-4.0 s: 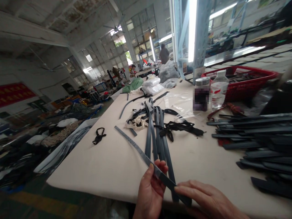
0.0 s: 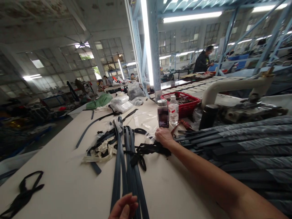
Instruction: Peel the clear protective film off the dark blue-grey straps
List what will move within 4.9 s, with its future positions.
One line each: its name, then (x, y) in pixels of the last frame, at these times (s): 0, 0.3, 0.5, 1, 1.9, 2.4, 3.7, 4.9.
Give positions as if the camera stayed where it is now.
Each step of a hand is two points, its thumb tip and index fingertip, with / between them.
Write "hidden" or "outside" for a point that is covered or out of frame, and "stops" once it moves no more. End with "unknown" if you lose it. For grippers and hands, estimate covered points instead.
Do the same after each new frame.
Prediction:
clear plastic film sleeve: (153, 132) (149, 150) (148, 172) (143, 160) (142, 160) (132, 162) (141, 167) (115, 158)
dark blue-grey strap: (138, 176) (138, 176) (138, 176) hidden hidden hidden hidden (139, 187)
right hand: (154, 137)/(156, 135) (150, 147)/(148, 147) (149, 162)/(145, 162) (153, 151)/(149, 151) (145, 172)/(143, 175) (139, 177)/(135, 177) (144, 174)/(146, 175) outside

